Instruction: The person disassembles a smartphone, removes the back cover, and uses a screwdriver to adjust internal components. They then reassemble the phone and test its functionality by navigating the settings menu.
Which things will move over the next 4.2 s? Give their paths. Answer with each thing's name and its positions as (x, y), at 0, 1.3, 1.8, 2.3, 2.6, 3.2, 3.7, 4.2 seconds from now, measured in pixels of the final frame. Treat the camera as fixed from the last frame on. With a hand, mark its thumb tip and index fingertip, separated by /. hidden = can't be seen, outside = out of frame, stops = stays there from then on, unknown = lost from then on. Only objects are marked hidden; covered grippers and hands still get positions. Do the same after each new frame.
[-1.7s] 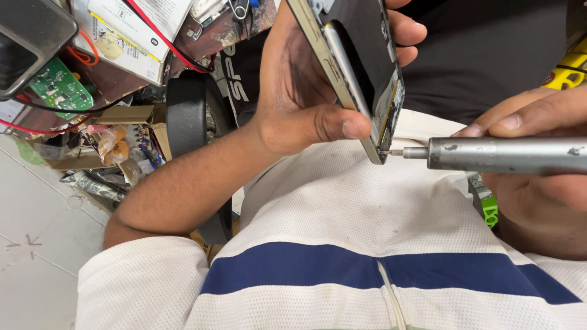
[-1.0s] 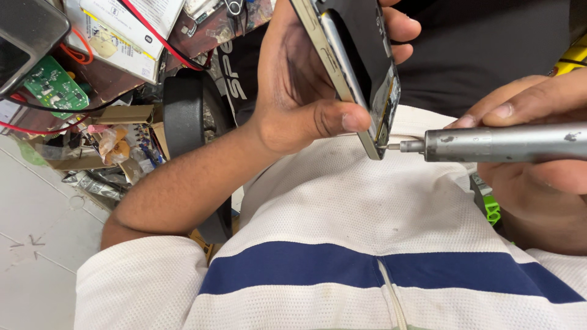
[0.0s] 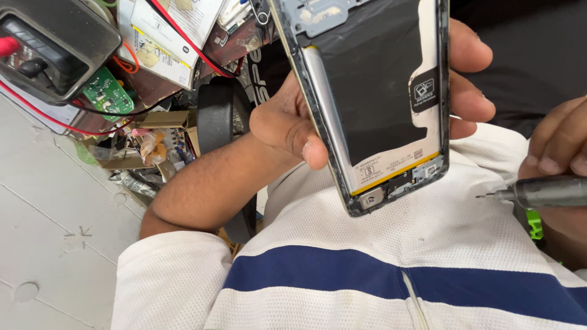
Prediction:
smartphone without back cover: (367, 73) (473, 119) (472, 178) (472, 176) (470, 173) (357, 26) (330, 20) (330, 32)
silver electric screwdriver: (561, 192) outside outside outside outside outside outside outside
left hand: (323, 150)/(450, 44) (390, 230)/(508, 79) (365, 251)/(538, 118) (364, 245)/(521, 121) (368, 244)/(526, 117) (345, 172)/outside (323, 129)/outside (323, 124)/outside
right hand: (558, 173)/(568, 169) outside outside outside outside outside outside outside

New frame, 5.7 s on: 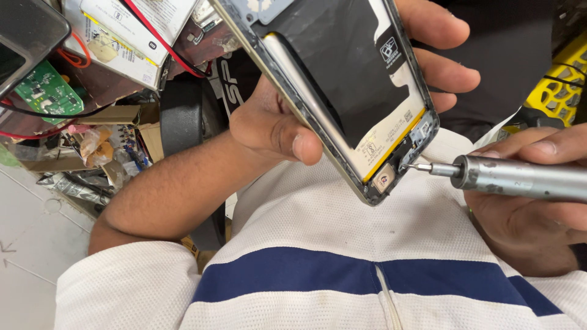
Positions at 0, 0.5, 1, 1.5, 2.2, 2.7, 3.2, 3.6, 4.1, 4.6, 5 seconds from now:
smartphone without back cover: (330, 60) (332, 60) (334, 61) (352, 49) (346, 42) (386, 44) (413, 61) (432, 62) (439, 65) (439, 67) (424, 56)
silver electric screwdriver: (539, 181) (538, 184) (535, 185) (537, 219) (484, 259) (574, 204) (573, 194) (521, 218) (533, 204) (545, 177) (539, 148)
left hand: (310, 144)/(422, 33) (312, 145)/(407, 45) (315, 147)/(404, 45) (321, 120)/(411, 14) (321, 114)/(410, 10) (372, 110)/outside (408, 87)/outside (421, 125)/(413, 97) (417, 126)/(413, 106) (415, 121)/(415, 105) (422, 132)/(418, 95)
right hand: (468, 151)/(574, 212) (469, 153)/(582, 209) (483, 170)/(550, 167) (498, 188)/(462, 213) (426, 229)/(497, 274) (472, 187)/(564, 208) (479, 173)/(537, 186) (468, 183)/(497, 200) (486, 177)/(558, 165) (499, 184)/(556, 172) (491, 171)/(546, 154)

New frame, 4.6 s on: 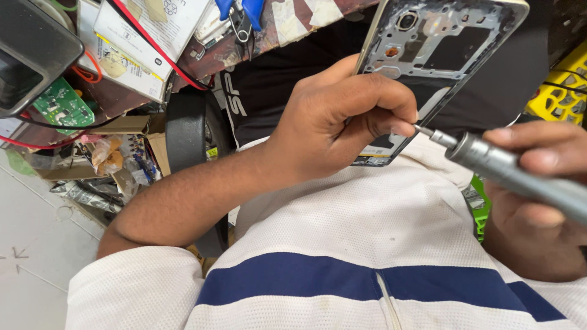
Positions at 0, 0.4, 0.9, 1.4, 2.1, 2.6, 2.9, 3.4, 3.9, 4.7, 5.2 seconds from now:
smartphone without back cover: (429, 78) (414, 68) (377, 65) (375, 68) (380, 85) (367, 69) (360, 61) (360, 58) (422, 61) (400, 98) (403, 77)
silver electric screwdriver: (541, 183) (534, 154) (476, 243) (466, 240) (456, 237) (442, 233) (432, 225) (452, 233) (510, 97) (476, 91) (494, 83)
left hand: (408, 130)/(407, 114) (415, 140)/(409, 104) (359, 85)/(369, 62) (361, 81)/(370, 67) (360, 92)/(377, 84) (353, 86)/(369, 65) (351, 81)/(347, 62) (350, 79)/(330, 44) (408, 158)/outside (421, 139)/(411, 69) (385, 55)/(394, 26)
right hand: (497, 190)/(551, 178) (488, 177)/(542, 160) (452, 245)/(504, 250) (414, 227)/(489, 233) (400, 219)/(473, 222) (389, 213)/(439, 207) (376, 204)/(426, 202) (384, 206)/(445, 205) (427, 121)/(472, 109) (420, 136)/(422, 100) (451, 99)/(442, 97)

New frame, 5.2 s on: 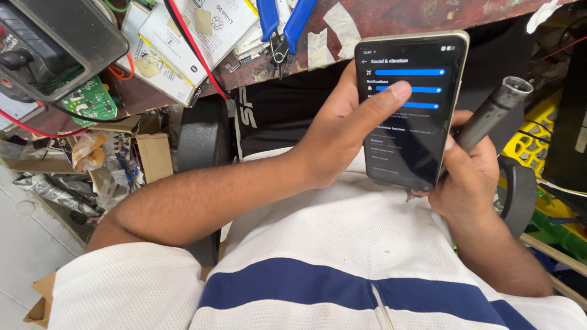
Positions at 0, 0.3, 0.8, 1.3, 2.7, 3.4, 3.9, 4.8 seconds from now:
smartphone without back cover: (406, 112) (410, 105) (395, 110) (400, 113) (435, 91) (431, 89) (432, 90) (436, 92)
silver electric screwdriver: (480, 126) (489, 127) (470, 145) (471, 146) (495, 115) (514, 102) (517, 136) (516, 137)
left hand: (397, 93)/(403, 69) (396, 117)/(393, 62) (411, 116)/(395, 84) (402, 123)/(388, 88) (404, 160)/(391, 55) (372, 139)/(380, 39) (364, 137)/(382, 41) (373, 146)/(386, 45)
right hand: (444, 135)/(436, 133) (458, 139)/(448, 134) (432, 154)/(430, 147) (435, 158)/(431, 153) (474, 128)/(451, 123) (471, 122)/(466, 119) (443, 158)/(470, 132) (438, 160)/(468, 134)

